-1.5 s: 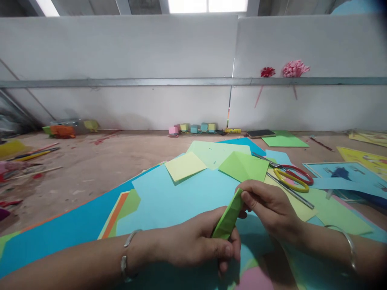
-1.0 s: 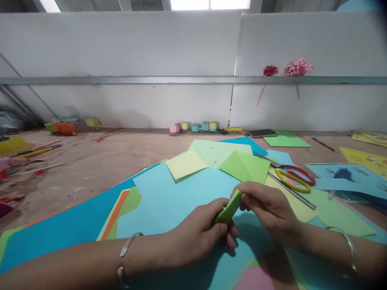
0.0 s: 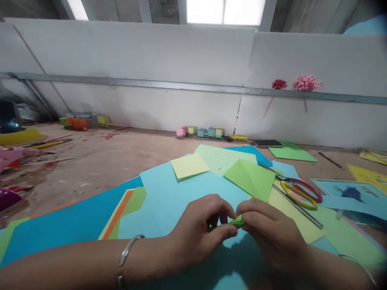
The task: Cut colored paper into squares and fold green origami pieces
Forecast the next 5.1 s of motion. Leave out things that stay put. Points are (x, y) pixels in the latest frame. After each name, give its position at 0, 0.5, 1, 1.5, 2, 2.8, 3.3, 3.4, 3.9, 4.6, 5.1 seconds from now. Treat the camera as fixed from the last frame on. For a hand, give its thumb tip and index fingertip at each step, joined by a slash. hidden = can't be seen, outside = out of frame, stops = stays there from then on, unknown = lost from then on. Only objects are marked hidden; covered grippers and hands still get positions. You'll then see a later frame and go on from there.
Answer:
green folded origami paper: (235, 222) (230, 252) (229, 244) (240, 242) (240, 243) (242, 223) (261, 223) (259, 224) (234, 206) (236, 216) (236, 222)
left hand: (238, 225)/(231, 226) (238, 222)/(230, 228) (235, 213)/(227, 219) (242, 211)/(229, 217) (235, 203)/(225, 216) (228, 194)/(218, 208) (234, 209)/(238, 204) (231, 204)/(235, 205) (222, 199)/(223, 210) (227, 216)/(228, 221) (233, 220)/(229, 237)
right hand: (248, 220)/(242, 233) (243, 219)/(242, 218) (235, 219)/(237, 226) (239, 215)/(243, 226) (237, 204)/(243, 220) (231, 209)/(250, 220) (236, 201)/(244, 227) (238, 196)/(241, 224) (244, 202)/(246, 199) (244, 205)/(242, 209) (237, 219)/(243, 236)

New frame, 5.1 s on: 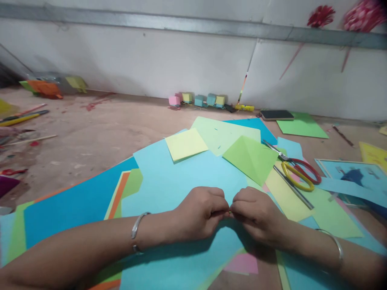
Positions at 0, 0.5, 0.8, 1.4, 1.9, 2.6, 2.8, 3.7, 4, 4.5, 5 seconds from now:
green folded origami paper: (230, 212) (229, 211) (228, 204) (228, 196) (223, 196) (225, 195) (225, 197) (218, 180) (219, 180) (220, 182) (219, 194)
left hand: (228, 212)/(223, 224) (219, 207)/(220, 212) (223, 203)/(220, 210) (215, 197)/(222, 195) (214, 196)/(214, 201) (213, 198)/(214, 203) (212, 208)/(206, 213) (201, 177)/(214, 174) (217, 192)/(219, 174) (216, 185)/(222, 183) (223, 191)/(217, 195)
right hand: (232, 211)/(236, 222) (238, 205)/(243, 212) (235, 208)/(237, 207) (237, 194)/(251, 202) (224, 211)/(226, 203) (238, 206)/(241, 205) (232, 223)/(230, 204) (244, 183)/(234, 169) (242, 181)/(234, 176) (240, 183)/(236, 172) (242, 186)/(235, 185)

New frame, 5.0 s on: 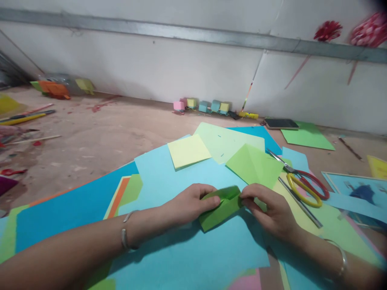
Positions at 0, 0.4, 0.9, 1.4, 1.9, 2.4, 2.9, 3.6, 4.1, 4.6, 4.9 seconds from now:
green folded origami paper: (221, 208) (222, 207) (221, 207) (226, 208) (224, 204) (224, 205) (222, 204) (221, 193) (219, 194) stops
left hand: (226, 205)/(220, 208) (226, 188)/(220, 202) (222, 187)/(222, 197) (219, 194)/(218, 201) (209, 194)/(220, 191) (198, 207)/(205, 214) (212, 259)/(201, 223) (215, 204)/(207, 206) (196, 208)/(193, 212) (187, 216)/(200, 219) (194, 221)/(198, 227)
right hand: (246, 199)/(239, 198) (244, 211)/(244, 216) (240, 213)/(226, 204) (251, 193)/(245, 187) (242, 198)/(235, 196) (242, 200)/(232, 197) (247, 204)/(233, 197) (238, 194)/(238, 191) (247, 188)/(240, 188) (245, 190)/(234, 188) (240, 199)/(229, 193)

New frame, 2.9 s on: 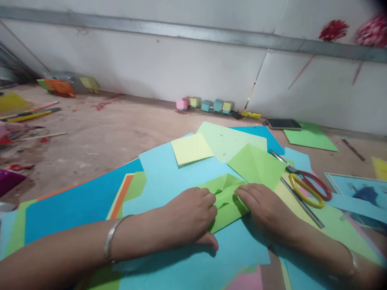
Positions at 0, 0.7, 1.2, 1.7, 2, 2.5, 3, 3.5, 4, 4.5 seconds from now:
green folded origami paper: (224, 202) (223, 191) (221, 193) (219, 193) (219, 192) (218, 194) (216, 206) (224, 210) (222, 209) (224, 201)
left hand: (214, 255)/(204, 220) (217, 202)/(209, 204) (198, 206)/(196, 209) (190, 214)/(202, 217) (196, 218)/(200, 225) (185, 237)/(184, 242) (205, 211)/(217, 200) (206, 204)/(205, 213) (205, 199)/(220, 203) (216, 207)/(213, 210)
right hand: (249, 203)/(235, 195) (241, 192)/(240, 190) (249, 187)/(242, 186) (247, 188)/(236, 187) (243, 198)/(231, 191) (248, 204)/(245, 208) (245, 224)/(232, 223) (248, 198)/(230, 188) (240, 215)/(233, 215) (239, 198)/(232, 186)

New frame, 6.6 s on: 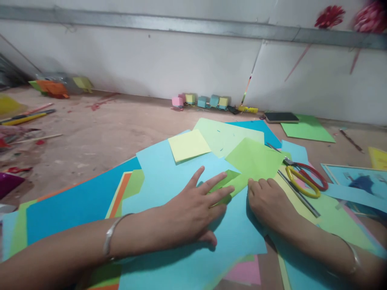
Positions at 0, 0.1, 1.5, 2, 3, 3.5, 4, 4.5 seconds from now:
green folded origami paper: (222, 192) (223, 189) (221, 198) (221, 203) (218, 204) (220, 203) (223, 212) (236, 181)
left hand: (218, 249)/(224, 210) (222, 245)/(233, 205) (205, 190)/(213, 184) (209, 187)/(210, 190) (207, 219)/(213, 190) (214, 216)/(223, 182) (213, 198)/(224, 177) (214, 167)/(209, 147)
right hand: (258, 189)/(254, 196) (257, 190)/(254, 196) (238, 197)/(237, 198) (236, 218)/(229, 218) (227, 204)/(221, 192) (226, 206)/(227, 187) (239, 195)/(233, 199) (251, 177)/(258, 183)

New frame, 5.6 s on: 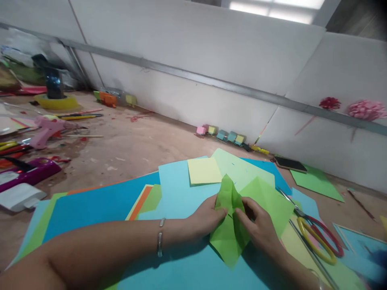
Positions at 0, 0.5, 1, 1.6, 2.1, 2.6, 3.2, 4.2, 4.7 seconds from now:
green folded origami paper: (230, 221) (227, 228) (231, 231) (233, 231) (241, 230) (234, 234) (247, 238) (242, 255) (239, 254)
left hand: (236, 213)/(237, 205) (229, 221)/(232, 213) (230, 217)/(233, 217) (223, 211)/(228, 208) (231, 222)/(235, 214) (233, 213)/(229, 211) (241, 214)/(234, 213) (245, 219)/(243, 226) (242, 213)/(241, 225)
right hand: (238, 207)/(236, 206) (239, 215)/(234, 215) (236, 212)/(237, 212) (241, 212)/(239, 213) (241, 207)/(241, 206) (235, 213)/(235, 214) (245, 212)/(239, 214) (243, 224)/(237, 225) (247, 219)/(246, 223)

